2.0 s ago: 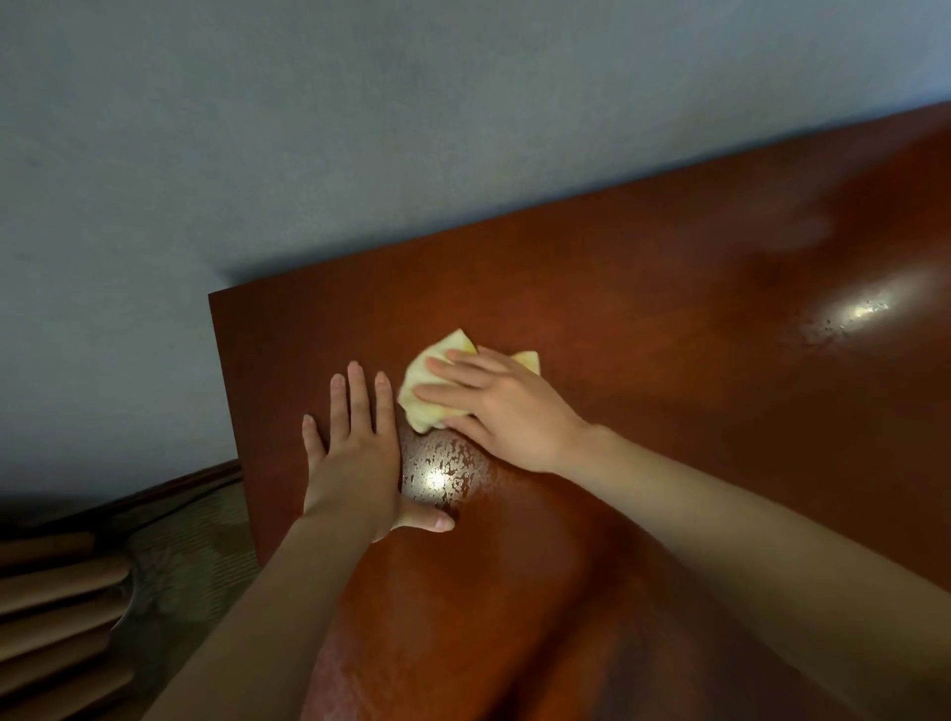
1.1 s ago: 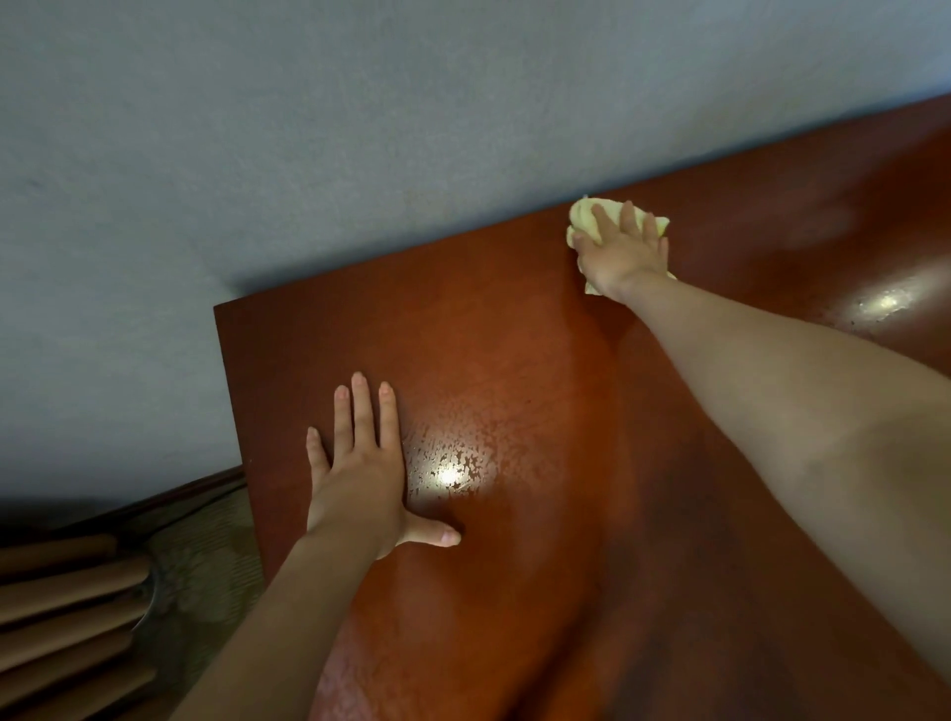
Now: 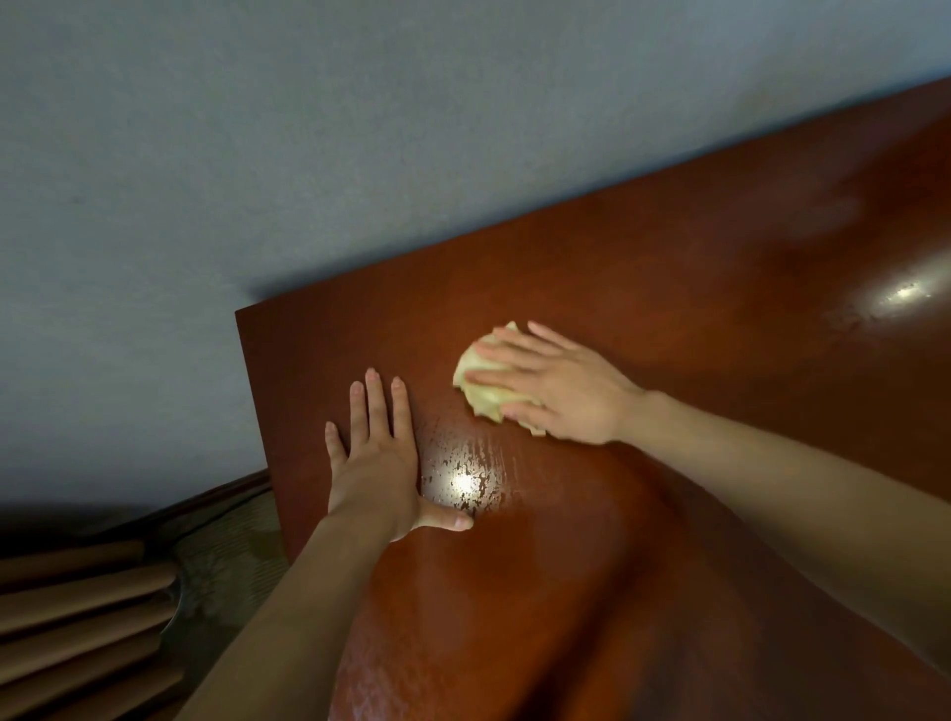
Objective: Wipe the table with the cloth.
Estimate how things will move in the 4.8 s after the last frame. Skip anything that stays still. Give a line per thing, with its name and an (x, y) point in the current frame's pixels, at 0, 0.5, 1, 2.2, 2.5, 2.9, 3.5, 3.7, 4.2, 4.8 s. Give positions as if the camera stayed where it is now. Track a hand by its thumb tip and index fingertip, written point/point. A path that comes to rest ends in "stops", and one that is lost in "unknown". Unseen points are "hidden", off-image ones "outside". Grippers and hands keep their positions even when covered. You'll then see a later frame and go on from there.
yellow cleaning cloth: (498, 376) (479, 260) (476, 396) (369, 341) (430, 487) (453, 319) (335, 297) (277, 314) (286, 422) (453, 632)
left hand: (474, 524)/(393, 376) (475, 524)/(393, 376) (465, 515)/(394, 376) (384, 522)/(298, 386) (383, 521)/(301, 386) (382, 519)/(298, 387) (386, 510)/(292, 394) (363, 533)/(260, 445) (242, 547)/(203, 470) (377, 580)/(278, 527)
right hand: (498, 396)/(468, 360) (454, 272)/(456, 238) (466, 439)/(438, 399) (363, 384)/(333, 352) (442, 520)/(397, 500) (454, 344)/(422, 311) (317, 316)/(304, 283) (258, 332)/(241, 303) (288, 467)/(250, 446) (476, 678)/(425, 652)

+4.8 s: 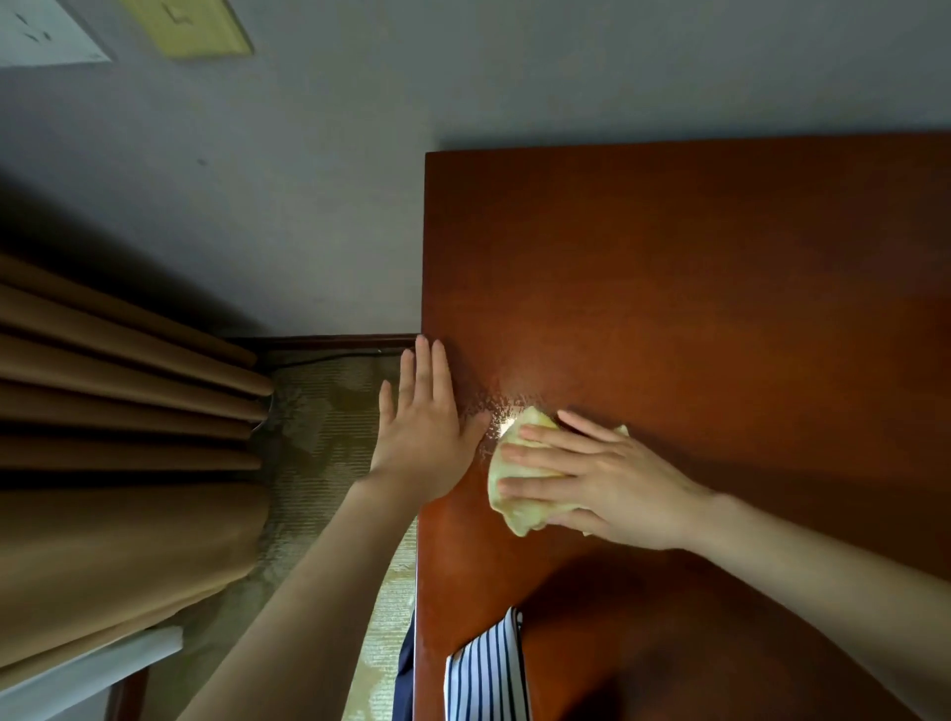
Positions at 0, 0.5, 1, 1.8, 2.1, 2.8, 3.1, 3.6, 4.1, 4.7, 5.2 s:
yellow cleaning cloth: (538, 470) (562, 275) (551, 256) (500, 485) (464, 642) outside outside outside outside outside outside
left hand: (489, 405)/(425, 332) (532, 430)/(429, 337) (526, 428)/(434, 338) (429, 587)/(432, 468) (405, 621)/(434, 516) outside/(613, 656) outside/(676, 695) outside outside outside outside
right hand: (548, 508)/(508, 476) (554, 296)/(532, 261) (537, 282)/(520, 246) (476, 523)/(460, 472) (437, 682)/(426, 623) outside/(771, 716) outside/(932, 670) outside outside outside outside

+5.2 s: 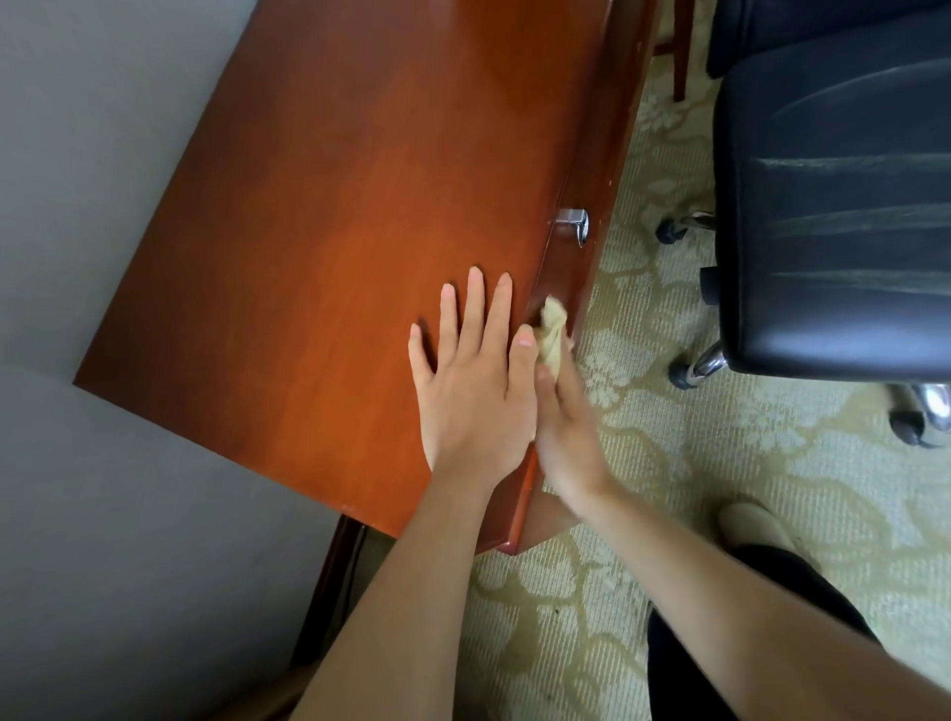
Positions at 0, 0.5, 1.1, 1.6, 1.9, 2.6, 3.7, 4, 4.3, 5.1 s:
yellow cleaning cloth: (551, 342) (522, 489) (555, 292) (556, 416) (583, 332) (556, 432) (606, 220) (627, 138) (648, 62) (614, 97)
left hand: (519, 330)/(502, 267) (512, 329)/(502, 268) (506, 323)/(502, 265) (506, 324)/(501, 267) (507, 324)/(502, 268) (505, 325)/(501, 267) (567, 167)/(556, 124) (598, 34)/outside outside (583, 2)/outside
right hand: (531, 372)/(543, 323) (513, 465)/(524, 417) (550, 275)/(543, 251) (555, 424)/(562, 369) (579, 324)/(585, 298) (541, 433)/(553, 392) (601, 226)/(617, 185) (624, 137)/(638, 97) (647, 60)/(657, 26) (599, 103)/(607, 69)

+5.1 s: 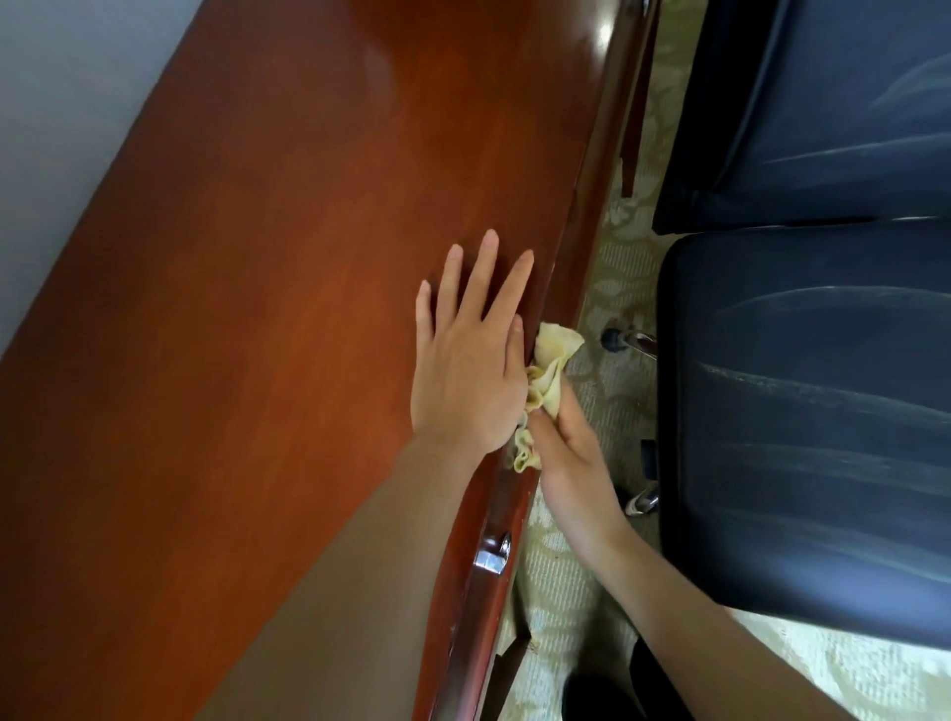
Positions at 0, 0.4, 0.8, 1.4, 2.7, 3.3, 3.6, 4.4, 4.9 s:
yellow cleaning cloth: (544, 389) (579, 248) (593, 186) (534, 422) (575, 289) (529, 545) (542, 450) (585, 266) (561, 333)
right hand: (526, 401)/(537, 345) (564, 244)/(569, 205) (577, 166)/(584, 139) (516, 439)/(525, 377) (568, 291)/(568, 253) (522, 545)/(515, 502) (537, 453)/(553, 407) (586, 246)/(589, 221) (554, 312)/(554, 276)

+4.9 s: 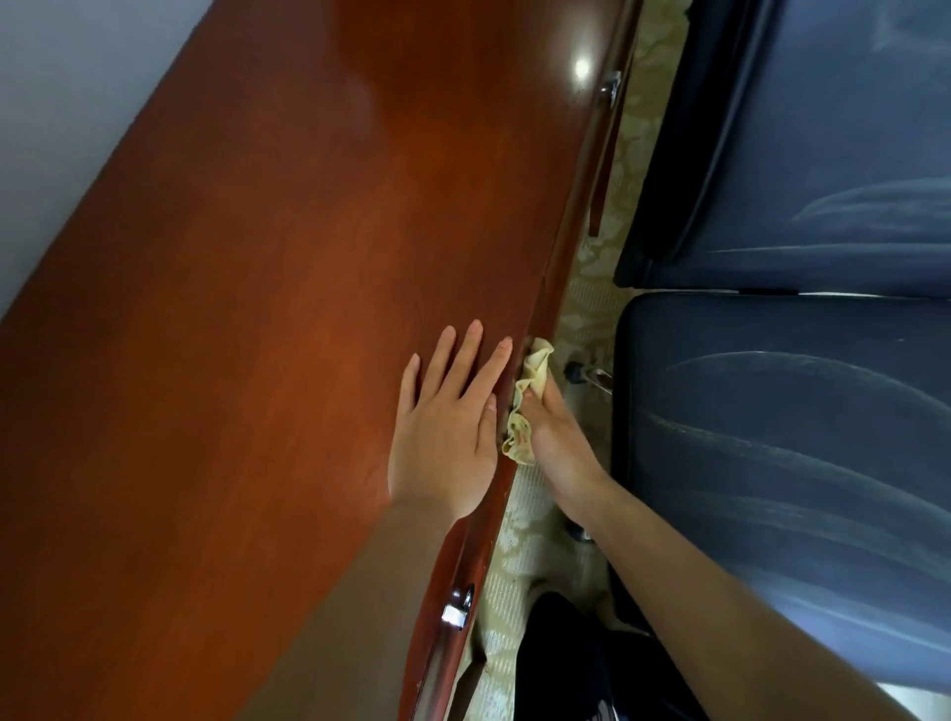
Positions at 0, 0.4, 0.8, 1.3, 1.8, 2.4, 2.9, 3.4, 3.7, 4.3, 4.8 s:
yellow cleaning cloth: (526, 398) (525, 333) (556, 207) (557, 294) (536, 350) (569, 239) (606, 141) (596, 175) (577, 246) (598, 153) (606, 30)
left hand: (484, 392)/(500, 332) (488, 394)/(502, 340) (485, 392)/(502, 336) (480, 389)/(497, 336) (486, 343)/(493, 299) (535, 154)/(538, 106) (584, 104)/(581, 62) (582, 105)/(583, 65) (582, 109)/(583, 70) (586, 104)/(588, 72) (572, 34)/outside
right hand: (521, 381)/(522, 344) (527, 310)/(538, 272) (564, 188)/(582, 157) (564, 272)/(549, 286) (546, 313)/(523, 322) (579, 191)/(566, 203) (614, 115)/(588, 130) (600, 160)/(596, 162) (582, 226)/(580, 223) (590, 142)/(592, 112) (602, 27)/outside

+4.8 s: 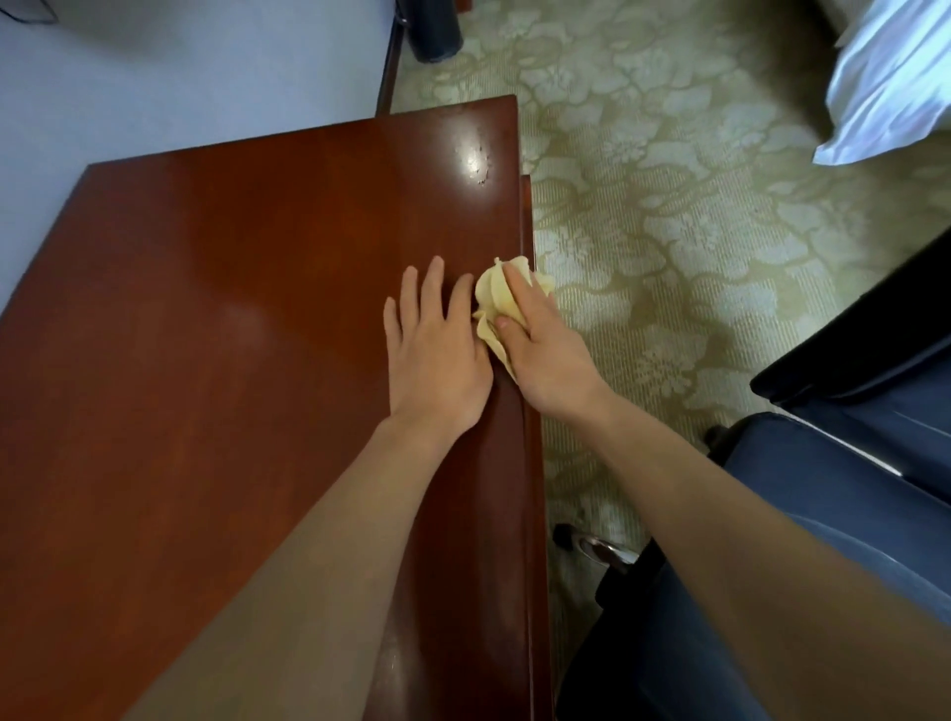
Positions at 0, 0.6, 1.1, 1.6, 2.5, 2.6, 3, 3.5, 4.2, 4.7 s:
yellow cleaning cloth: (505, 305) (493, 173) (530, 165) (535, 256) (528, 235) (527, 232) (535, 285) (539, 358) (552, 606) outside
left hand: (464, 318)/(459, 259) (489, 237)/(474, 187) (489, 230)/(479, 185) (490, 235)/(480, 189) (486, 240)/(480, 192) (487, 240)/(481, 191) (483, 234)/(476, 189) (483, 239)/(486, 204) (496, 478)/(495, 416) outside
right hand: (500, 309)/(502, 250) (498, 163)/(494, 128) (530, 145)/(521, 148) (534, 247)/(530, 238) (535, 246)/(527, 196) (533, 242)/(524, 195) (529, 290)/(515, 272) (530, 359)/(521, 327) (544, 603)/(522, 545) outside

